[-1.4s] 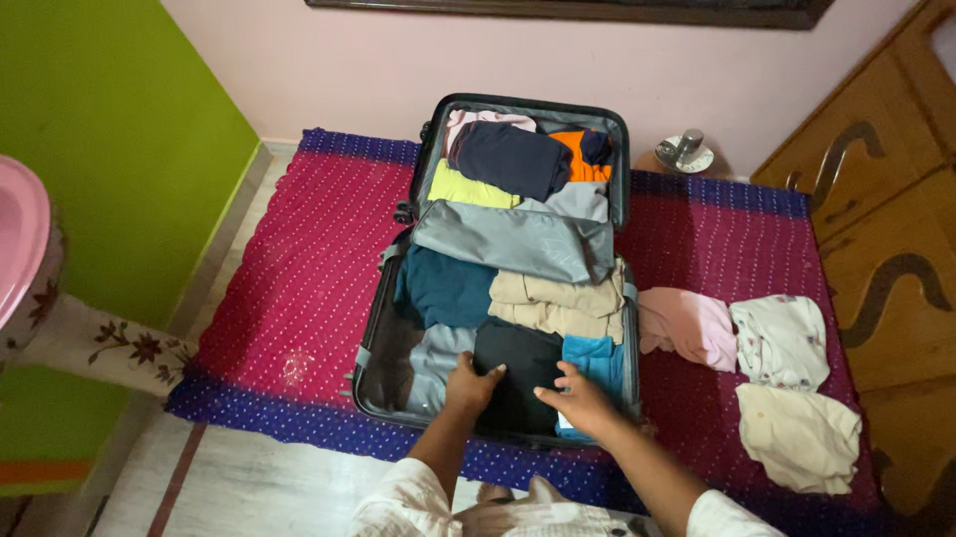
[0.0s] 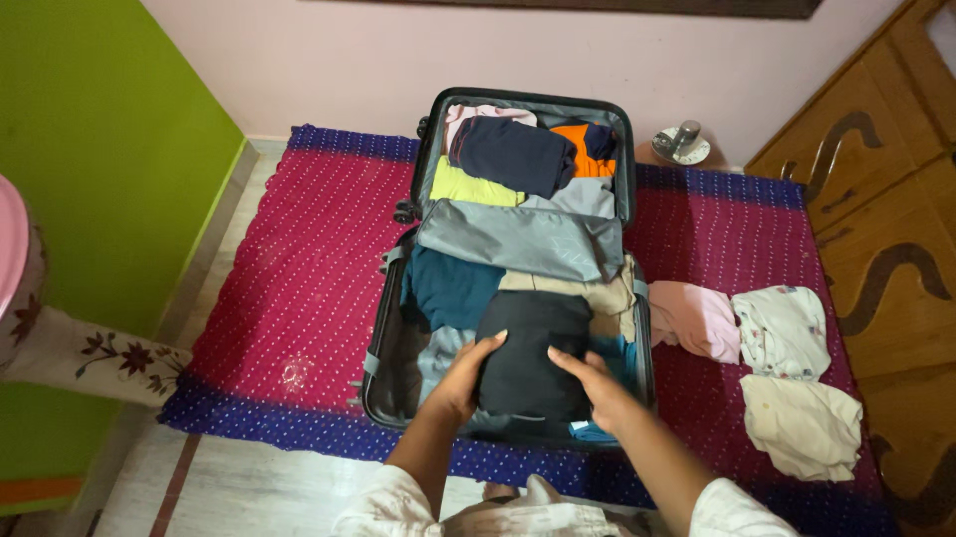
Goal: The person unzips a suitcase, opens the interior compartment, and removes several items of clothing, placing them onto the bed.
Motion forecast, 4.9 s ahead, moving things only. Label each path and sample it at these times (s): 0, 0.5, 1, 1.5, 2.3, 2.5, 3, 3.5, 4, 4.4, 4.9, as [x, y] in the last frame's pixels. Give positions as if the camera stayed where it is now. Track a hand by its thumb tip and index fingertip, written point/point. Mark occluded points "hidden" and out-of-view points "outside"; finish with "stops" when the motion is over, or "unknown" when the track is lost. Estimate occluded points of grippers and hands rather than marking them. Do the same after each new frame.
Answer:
folded black garment: [533, 355] [567, 331] [646, 337] [767, 354] [901, 410] [912, 426] [897, 458] [830, 450] [777, 435] [762, 402] [747, 391]
left hand: [498, 337]/[510, 336] [528, 325]/[519, 307] [618, 337]/[601, 314] [698, 342]/[682, 335] [914, 443]/[835, 392] [916, 451]/[853, 397] [894, 463]/[858, 421] [808, 440]/[782, 422] [746, 425]/[729, 409] [730, 399]/[712, 384] [720, 390]/[705, 377]
right hand: [553, 351]/[548, 353] [593, 324]/[584, 320] [674, 334]/[647, 328] [801, 358]/[767, 341] [903, 416]/[864, 400] [955, 437]/[885, 411] outside/[907, 442] [872, 479]/[856, 458] [813, 451]/[802, 429] [789, 425]/[787, 402] [768, 407]/[785, 386]

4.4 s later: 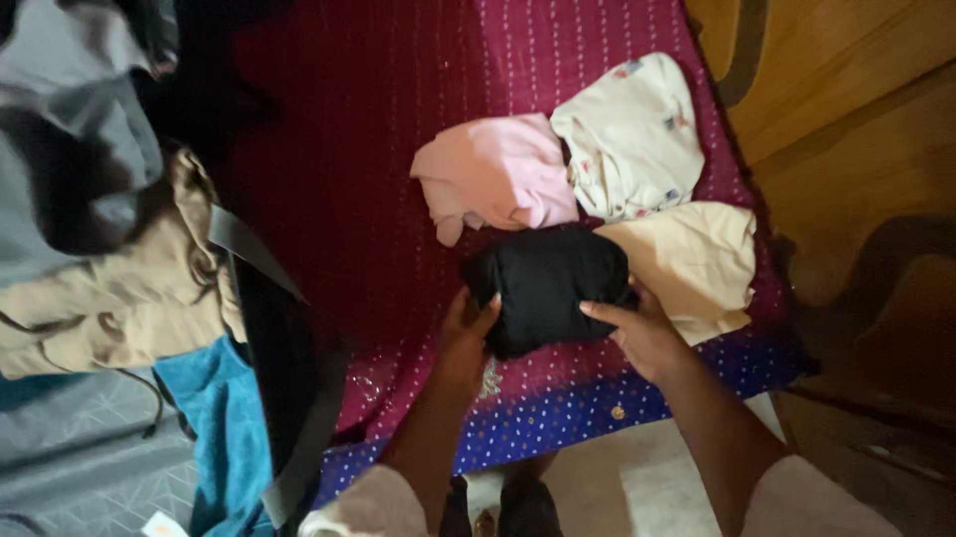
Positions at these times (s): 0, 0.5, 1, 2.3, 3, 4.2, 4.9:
folded black garment: [547, 286] [547, 265] [536, 262] [535, 252] [534, 255] [518, 286] [518, 286]
left hand: [496, 299]/[486, 278] [508, 277]/[497, 262] [521, 276]/[482, 249] [551, 291]/[536, 248] [552, 300]/[533, 253] [526, 349]/[505, 289] [501, 366]/[469, 288]
right hand: [584, 309]/[590, 270] [577, 279]/[599, 238] [559, 298]/[554, 242] [545, 296]/[547, 247] [554, 302]/[567, 248] [562, 340]/[608, 275] [573, 383]/[648, 309]

